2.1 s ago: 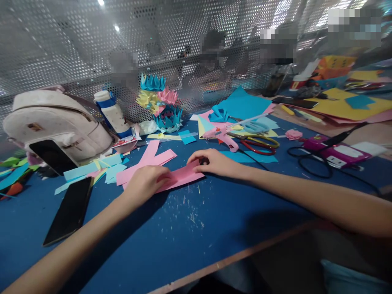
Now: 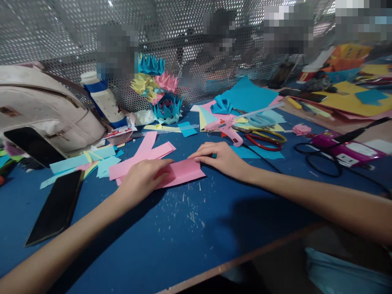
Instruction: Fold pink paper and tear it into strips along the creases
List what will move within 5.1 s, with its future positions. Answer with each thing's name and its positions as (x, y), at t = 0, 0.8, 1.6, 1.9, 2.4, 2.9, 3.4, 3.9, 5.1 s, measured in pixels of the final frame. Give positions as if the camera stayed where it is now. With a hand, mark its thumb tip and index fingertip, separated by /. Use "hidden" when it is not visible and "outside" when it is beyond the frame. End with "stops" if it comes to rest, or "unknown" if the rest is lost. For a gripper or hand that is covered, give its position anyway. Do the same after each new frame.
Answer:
creased pink paper sheet: (176, 173) (176, 174) (175, 178) (175, 179) (177, 182) (171, 172) (179, 170) (176, 172) (169, 188)
left hand: (167, 171)/(174, 163) (164, 168)/(169, 169) (165, 172)/(170, 174) (162, 175)/(162, 179) (169, 177)/(168, 181) (164, 172)/(163, 167) (167, 181)/(179, 175) (173, 200)/(181, 186) (175, 211)/(188, 199)
right hand: (195, 158)/(187, 158) (194, 162)/(190, 162) (194, 167)/(193, 165) (196, 171)/(192, 169) (194, 171)/(192, 176) (191, 160)/(186, 162) (186, 162)/(181, 160) (193, 174)/(207, 173) (187, 194)/(176, 179)

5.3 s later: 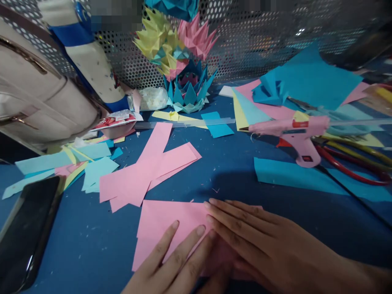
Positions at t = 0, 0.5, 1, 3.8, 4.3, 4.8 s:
creased pink paper sheet: (193, 235) (196, 238) (199, 238) (207, 236) stops
left hand: (203, 288)/(230, 266) (197, 274)/(210, 241) (199, 272)/(210, 237) unknown
right hand: (227, 260)/(206, 226) (234, 248)/(206, 223) (240, 246)/(206, 225) (245, 276)/(218, 243) (245, 273)/(218, 242) (243, 278)/(222, 242)

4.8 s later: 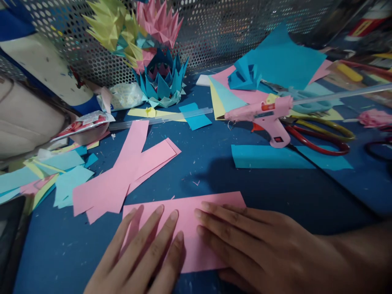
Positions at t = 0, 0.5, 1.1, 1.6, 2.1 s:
creased pink paper sheet: (187, 231) (181, 221) (178, 220) (181, 220) (182, 218)
left hand: (176, 264)/(184, 238) (147, 241)/(153, 245) (143, 231)/(145, 226) (140, 230)/(149, 219) (148, 278)/(183, 245)
right hand: (220, 264)/(201, 232) (220, 232)/(224, 235) (218, 221)/(220, 223) (223, 225)/(226, 224) (227, 226)/(227, 222)

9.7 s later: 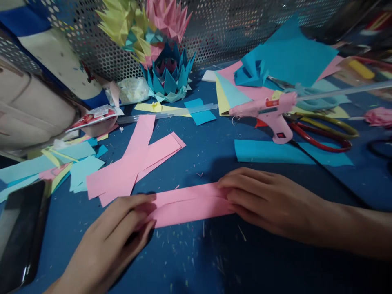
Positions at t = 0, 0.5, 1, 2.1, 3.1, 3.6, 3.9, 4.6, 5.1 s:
creased pink paper sheet: (189, 205) (183, 208) (191, 211) (151, 219) (189, 214) (204, 222) (224, 215) (187, 258) hidden
left hand: (147, 219)/(152, 217) (137, 215)/(143, 209) (156, 242)/(183, 231) (102, 265)/(135, 242) (93, 260)/(136, 239) (138, 246)/(158, 232) (215, 234)/(204, 214) (180, 243)/(153, 229) unknown
right hand: (232, 200)/(222, 196) (232, 207)/(225, 200) (235, 210)/(226, 204) (170, 251)/(155, 240) (268, 249)/(247, 226) (285, 237)/(266, 222) (260, 221)/(243, 206) (310, 249)/(278, 215) (272, 183)/(259, 165)

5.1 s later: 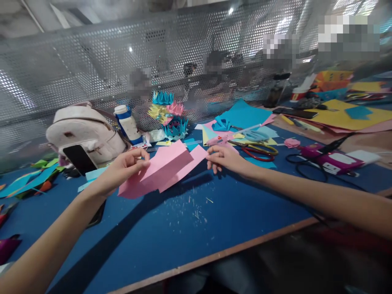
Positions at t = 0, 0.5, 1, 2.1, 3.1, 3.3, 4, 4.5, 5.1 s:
creased pink paper sheet: (156, 170) (180, 197) (191, 198) (182, 197) (186, 195) (186, 187) (190, 195) (188, 187) (186, 180)
left hand: (153, 161)/(147, 165) (180, 181)/(173, 185) (182, 196)/(177, 193) (166, 190)/(171, 193) (172, 207)/(186, 198) (166, 190)/(171, 173) (167, 170)/(164, 168) (162, 165)/(158, 154) (159, 171)/(158, 168)
right hand: (203, 157)/(206, 158) (196, 160)/(199, 175) (209, 181)/(211, 181) (201, 187)/(192, 190) (203, 187)/(191, 191) (201, 177)/(191, 175) (184, 170)/(181, 169) (179, 173)/(187, 176) (207, 181)/(201, 171)

